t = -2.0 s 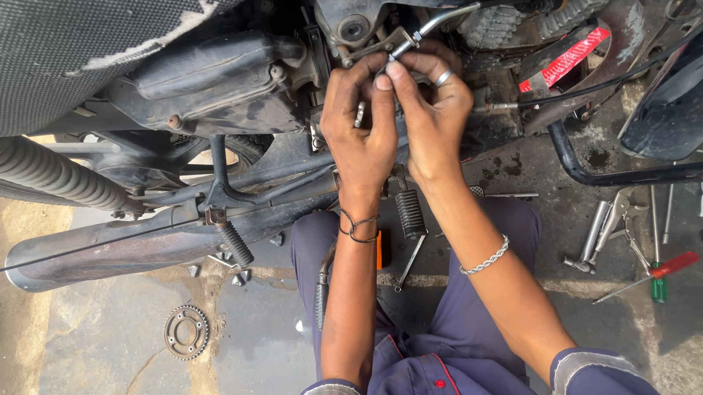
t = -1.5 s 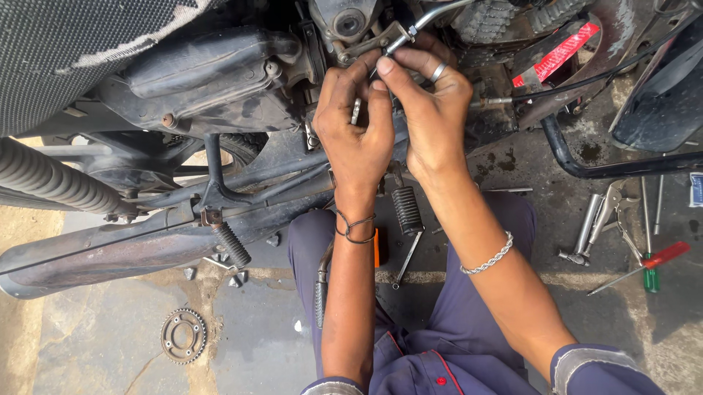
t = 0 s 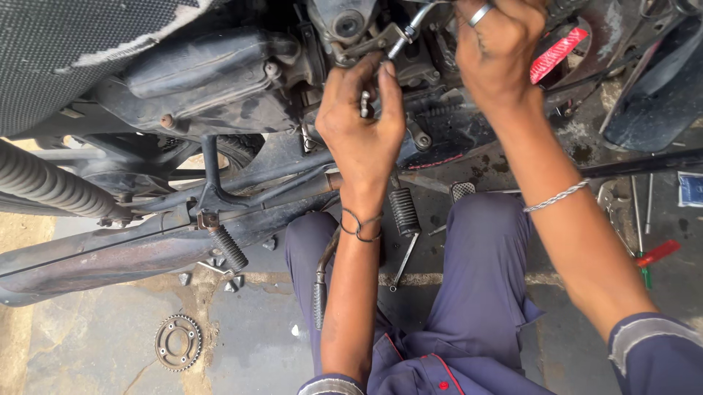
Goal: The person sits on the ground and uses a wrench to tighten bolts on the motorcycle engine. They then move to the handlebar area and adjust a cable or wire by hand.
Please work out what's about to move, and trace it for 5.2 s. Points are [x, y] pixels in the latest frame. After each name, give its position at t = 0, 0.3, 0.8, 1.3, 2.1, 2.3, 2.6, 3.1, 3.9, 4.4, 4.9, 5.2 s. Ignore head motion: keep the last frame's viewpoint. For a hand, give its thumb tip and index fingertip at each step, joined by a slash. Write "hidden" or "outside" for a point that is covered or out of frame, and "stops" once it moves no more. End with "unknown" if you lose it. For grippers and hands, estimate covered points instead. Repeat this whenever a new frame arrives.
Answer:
silver open-end wrench: [365, 104] [363, 105] [369, 106] [375, 105] [382, 101] [380, 97] [375, 103] [378, 104] [379, 98] stops
right hand: [466, 3]/outside [467, 8]/[456, 3] [462, 13]/[457, 10] [452, 13]/[451, 1] [412, 40]/outside [412, 40]/outside [414, 41]/outside [412, 39]/[440, 1] [411, 41]/[442, 13] [412, 41]/[442, 6] [417, 44]/[441, 10] [419, 43]/[443, 8]

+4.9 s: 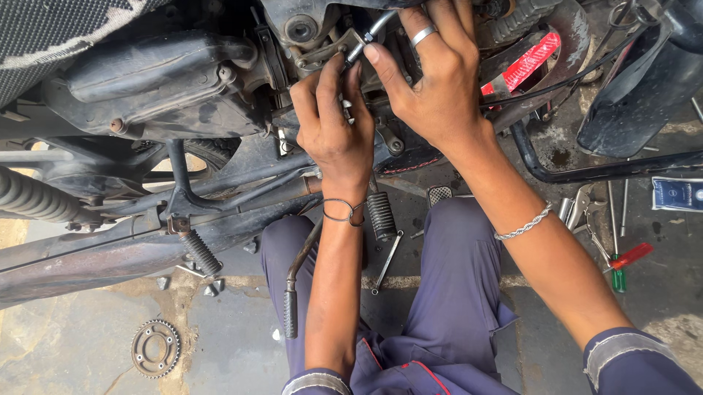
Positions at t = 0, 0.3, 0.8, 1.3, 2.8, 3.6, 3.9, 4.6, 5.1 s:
silver open-end wrench: [345, 103] [344, 104] [342, 105] [329, 138] hidden [418, 105] stops
left hand: [351, 69]/[336, 55] [349, 70]/[334, 57] [353, 67]/[333, 55] [335, 94]/[323, 75] [347, 74]/[348, 32] [329, 69]/[340, 37] unknown
right hand: [377, 51]/[400, 17] [380, 50]/[402, 16] [374, 47]/[400, 16] [415, 49]/[419, 6] [364, 91]/[370, 72] [344, 73]/[351, 68] [344, 68]/[350, 66] [350, 62]/[349, 64] [362, 68]/[356, 62]

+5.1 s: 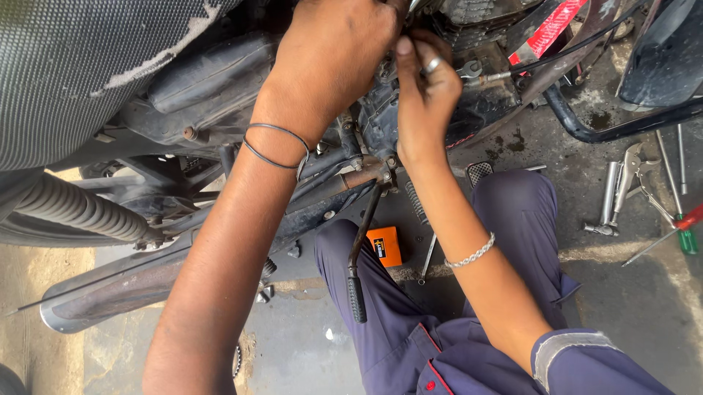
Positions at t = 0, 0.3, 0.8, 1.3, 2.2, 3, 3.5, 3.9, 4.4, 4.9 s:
left hand: [371, 31]/[381, 9] [365, 35]/[377, 18] [371, 32]/[387, 1] [368, 43]/outside [362, 39]/[382, 6] [357, 53]/[385, 9] [372, 53]/[374, 22] [378, 55]/[376, 21] [384, 52]/[383, 21] [385, 56]/[382, 23]
right hand: [401, 48]/[393, 44] [385, 51]/[388, 50] [385, 49]/[386, 47] [386, 49]/[385, 49] [393, 49]/[389, 44] [386, 50]/[395, 46] [378, 53]/[389, 56] [386, 50]/[395, 44] [391, 51]/[396, 49] [381, 68]/[382, 44]

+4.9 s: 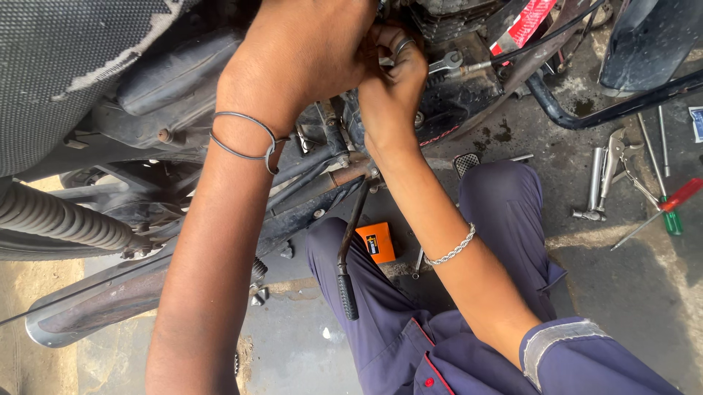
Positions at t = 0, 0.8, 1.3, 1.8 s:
right hand: [360, 62]/[359, 37] [363, 54]/[377, 47] [352, 47]/[368, 47] [364, 54]/[373, 41]

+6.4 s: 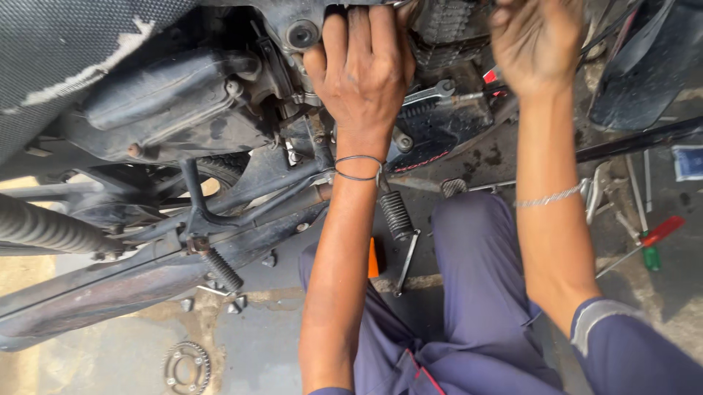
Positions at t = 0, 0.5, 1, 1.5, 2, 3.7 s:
control cable with bent metal adjuster: hidden [369, 31] [366, 36] [363, 41] [366, 36] [350, 55]
silver open-end wrench: [423, 94] [423, 94] [400, 105] [440, 100] [339, 97] [339, 116]
left hand: [395, 2]/[379, 15] [362, 63]/[347, 21] [346, 82]/[333, 60] [346, 82]/[334, 65] [347, 82]/[337, 62] [351, 83]/[339, 60]

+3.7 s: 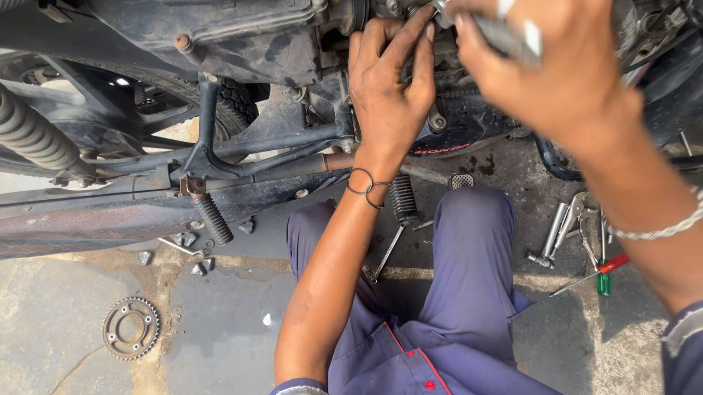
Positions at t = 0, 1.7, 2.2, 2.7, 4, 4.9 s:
silver open-end wrench: [492, 33] [477, 75] [491, 51] [505, 25] hidden [514, 39]
right hand: [482, 29]/[476, 15] [470, 61]/[470, 46] unknown

